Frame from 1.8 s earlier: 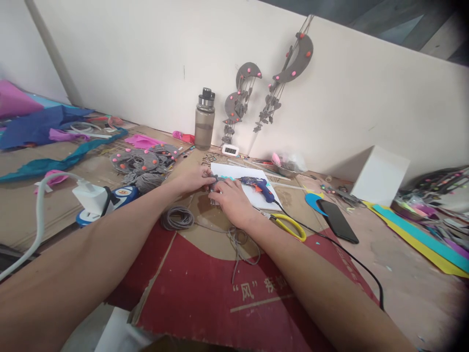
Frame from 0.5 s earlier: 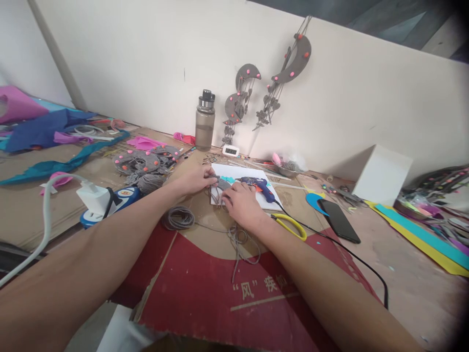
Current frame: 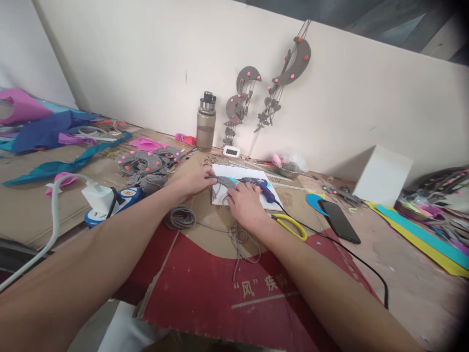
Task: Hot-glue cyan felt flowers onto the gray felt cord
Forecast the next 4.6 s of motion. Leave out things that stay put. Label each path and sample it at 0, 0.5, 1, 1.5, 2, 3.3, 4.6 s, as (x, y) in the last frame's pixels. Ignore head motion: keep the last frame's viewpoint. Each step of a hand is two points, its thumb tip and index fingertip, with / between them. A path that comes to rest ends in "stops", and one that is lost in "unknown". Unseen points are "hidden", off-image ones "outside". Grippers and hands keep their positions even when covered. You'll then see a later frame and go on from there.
left hand: (217, 181)/(214, 181) (218, 182)/(213, 181) (210, 185)/(203, 188) (212, 192)/(208, 192) (221, 183)/(220, 183) (220, 192)/(216, 190) (223, 186)/(223, 185)
right hand: (228, 197)/(229, 198) (222, 200)/(214, 194) (225, 198)/(220, 199) (225, 199)/(223, 201) (234, 192)/(226, 193) (225, 197)/(226, 202) (230, 193)/(225, 193)

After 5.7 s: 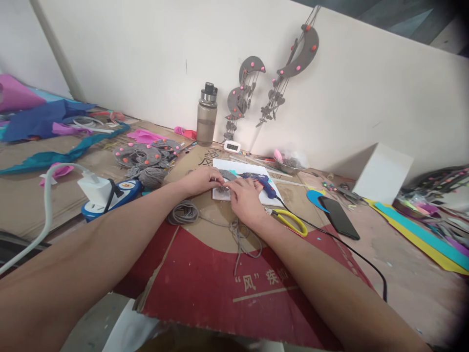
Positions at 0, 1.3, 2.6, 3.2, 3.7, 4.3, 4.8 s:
blue hot glue gun: (262, 181) (268, 169) (257, 173) (255, 176) (254, 178) stops
right hand: (235, 192)/(223, 187) (263, 180)/(267, 179) (258, 189)/(257, 182) (259, 189)/(254, 183) unknown

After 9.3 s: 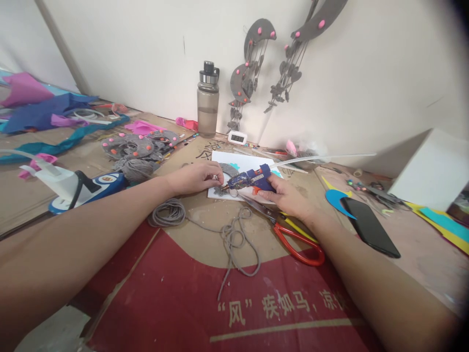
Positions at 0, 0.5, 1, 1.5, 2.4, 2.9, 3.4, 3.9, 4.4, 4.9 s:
left hand: (221, 183)/(221, 185) (221, 183)/(221, 186) (221, 183)/(222, 186) (221, 184)/(221, 186) (220, 196)/(225, 186) stops

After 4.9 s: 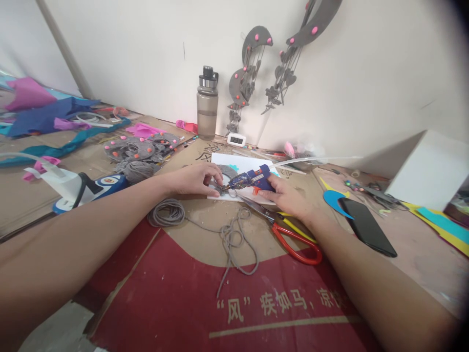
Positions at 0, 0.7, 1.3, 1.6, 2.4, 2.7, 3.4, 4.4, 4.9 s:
blue hot glue gun: (251, 178) (251, 179) (253, 177) (251, 179) (251, 178) (253, 177) (253, 177) (255, 175) (262, 169)

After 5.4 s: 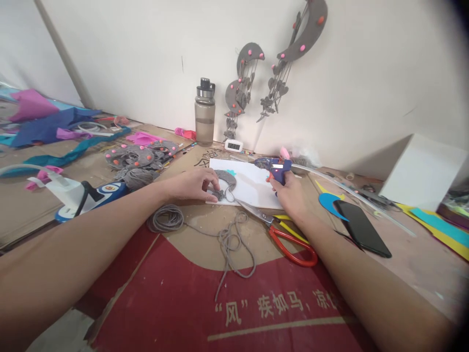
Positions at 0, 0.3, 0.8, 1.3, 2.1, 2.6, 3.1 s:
blue hot glue gun: (274, 167) (280, 167) (270, 176) stops
gray felt crescent with cord: (227, 182) (227, 181) (231, 179) (230, 179) (224, 181) (220, 173) (199, 153)
left hand: (216, 201)/(219, 193) (216, 199)/(218, 191) (216, 199)/(219, 190) (217, 200)/(220, 191) (216, 202)/(220, 192) (213, 194)/(218, 186) (201, 169)/(199, 162)
right hand: (273, 179)/(273, 175) (277, 177)/(277, 178) (276, 181)/(280, 183) (246, 178)/(248, 175) (235, 183)/(238, 174) unknown

